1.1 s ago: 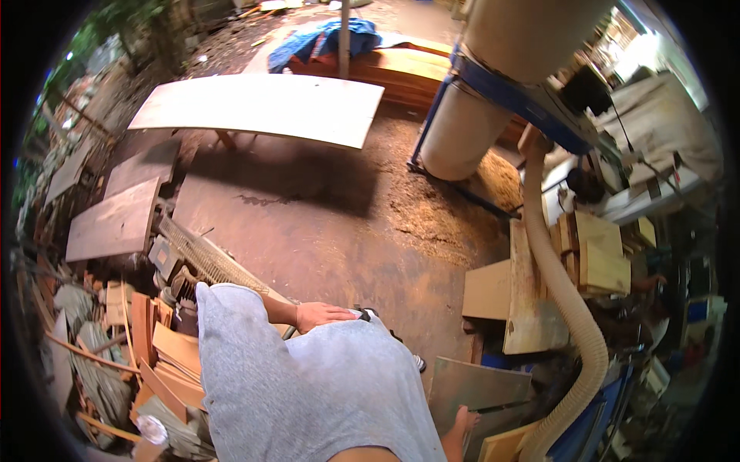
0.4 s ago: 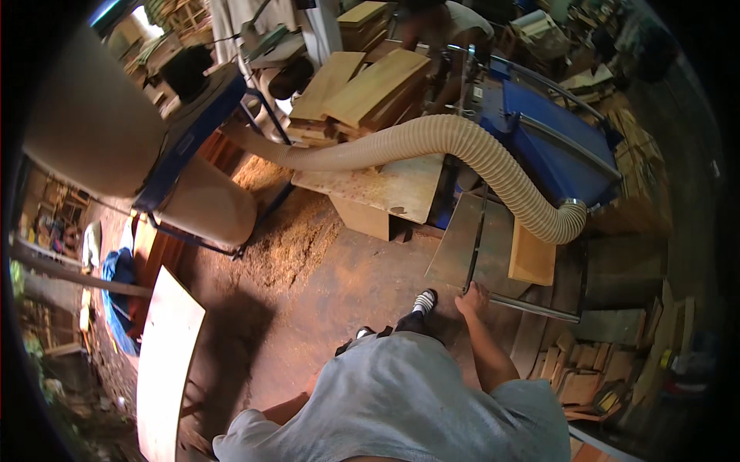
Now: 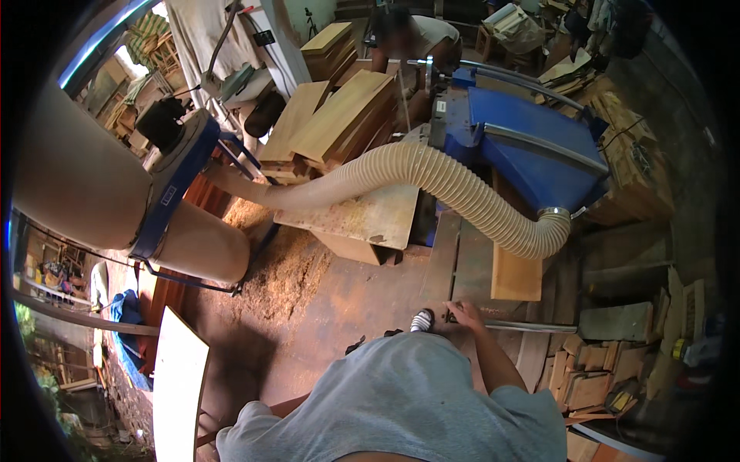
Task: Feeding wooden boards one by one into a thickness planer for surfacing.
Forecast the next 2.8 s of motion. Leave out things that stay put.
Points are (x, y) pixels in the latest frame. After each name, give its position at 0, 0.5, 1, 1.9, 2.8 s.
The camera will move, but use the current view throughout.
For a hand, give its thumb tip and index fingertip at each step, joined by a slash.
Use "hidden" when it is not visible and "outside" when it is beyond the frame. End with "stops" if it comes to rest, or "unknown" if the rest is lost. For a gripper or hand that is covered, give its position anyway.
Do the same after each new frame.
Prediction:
left hand: (338, 389)/(337, 370) (364, 363)/(364, 344) (363, 361)/(363, 343) (362, 366)/(361, 349) (369, 369)/(366, 349)
right hand: (450, 306)/(455, 310) (470, 307)/(475, 313) stops

